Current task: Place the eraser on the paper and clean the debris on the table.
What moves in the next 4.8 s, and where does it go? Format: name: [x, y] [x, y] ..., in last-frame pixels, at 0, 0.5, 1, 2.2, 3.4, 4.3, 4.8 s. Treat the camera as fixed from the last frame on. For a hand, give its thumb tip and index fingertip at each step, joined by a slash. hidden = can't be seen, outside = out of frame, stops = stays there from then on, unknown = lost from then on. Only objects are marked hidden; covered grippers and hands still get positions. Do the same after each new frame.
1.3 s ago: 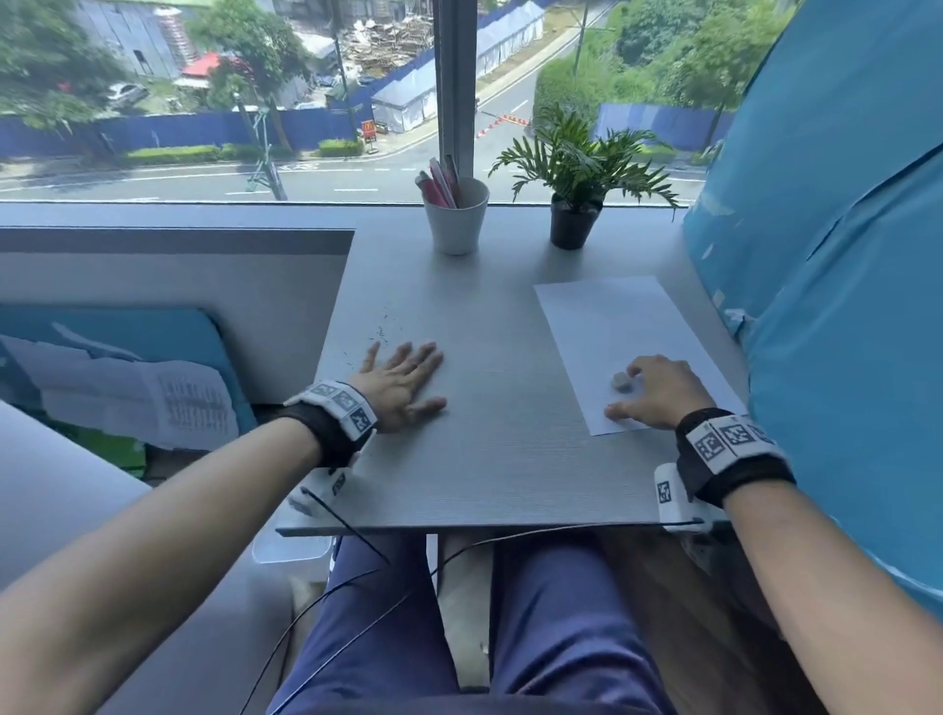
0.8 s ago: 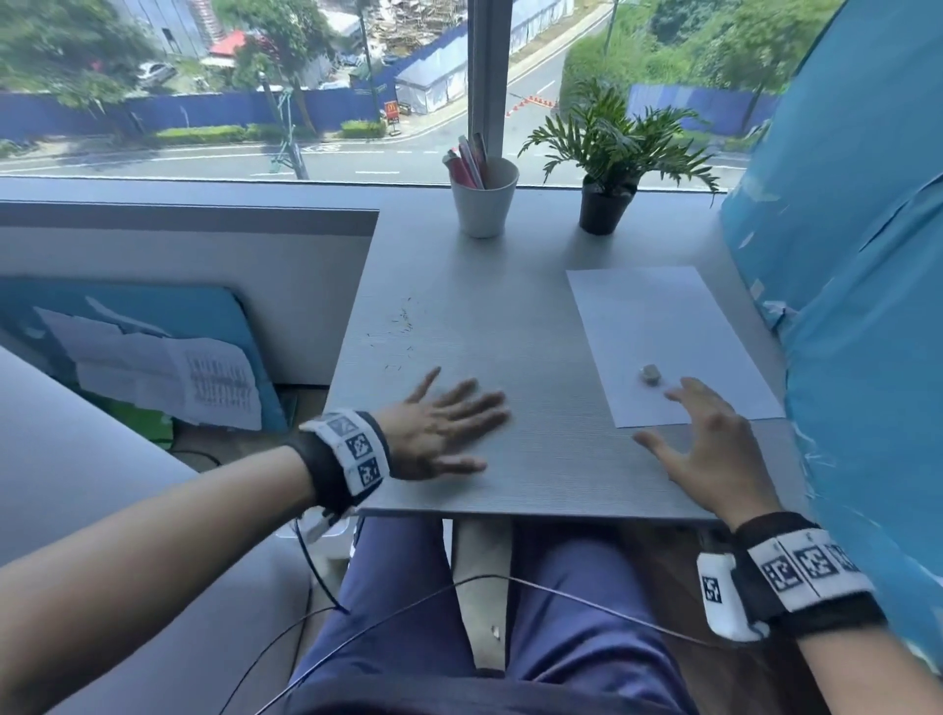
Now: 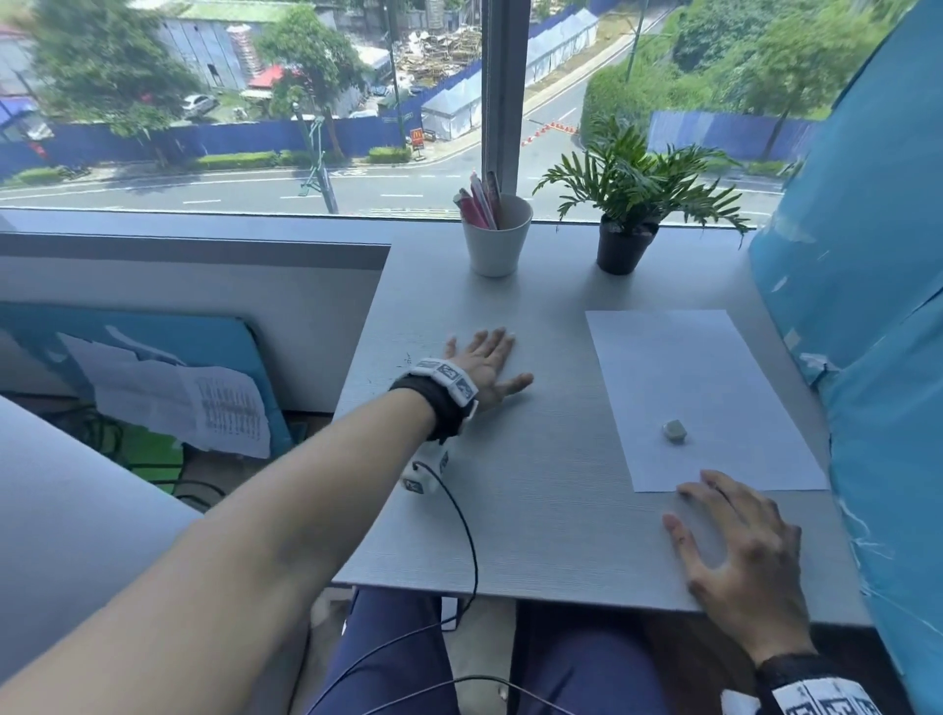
dark eraser crumbs: [395, 354] hidden hidden [393, 380] stops
left hand: [534, 379]/[512, 336] [466, 331]/[435, 294] [409, 435]/[422, 372] [464, 459]/[458, 377] unknown

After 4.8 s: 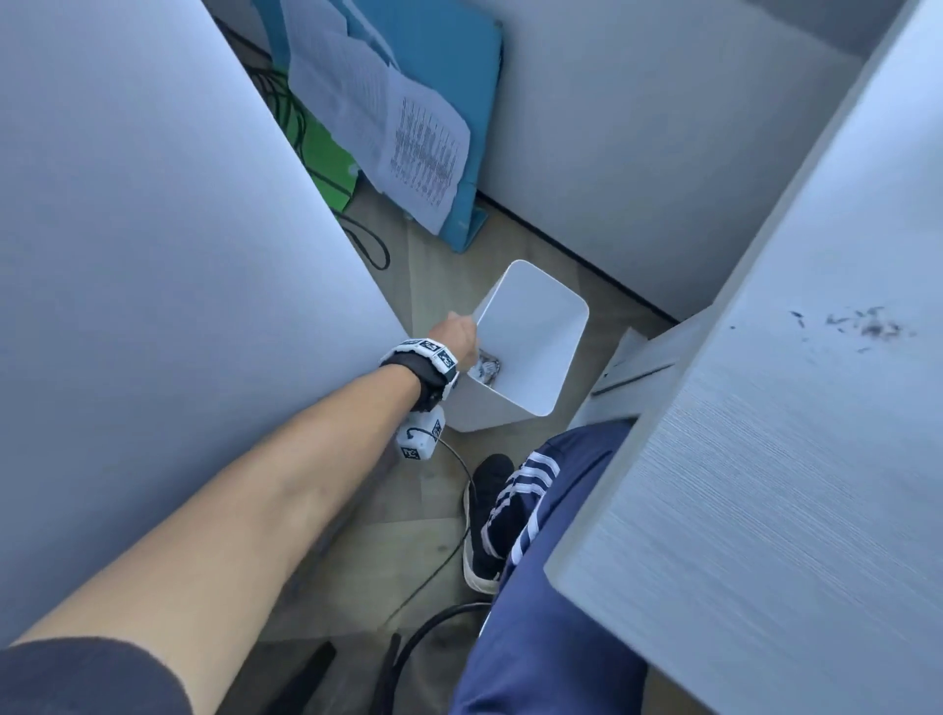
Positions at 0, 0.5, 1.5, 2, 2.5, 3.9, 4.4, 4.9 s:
dark eraser crumbs: [869, 324] [869, 324] [756, 307] hidden hidden hidden hidden hidden
white plastic trash bin: hidden hidden [629, 301] [602, 323] [584, 334] [560, 348] hidden hidden

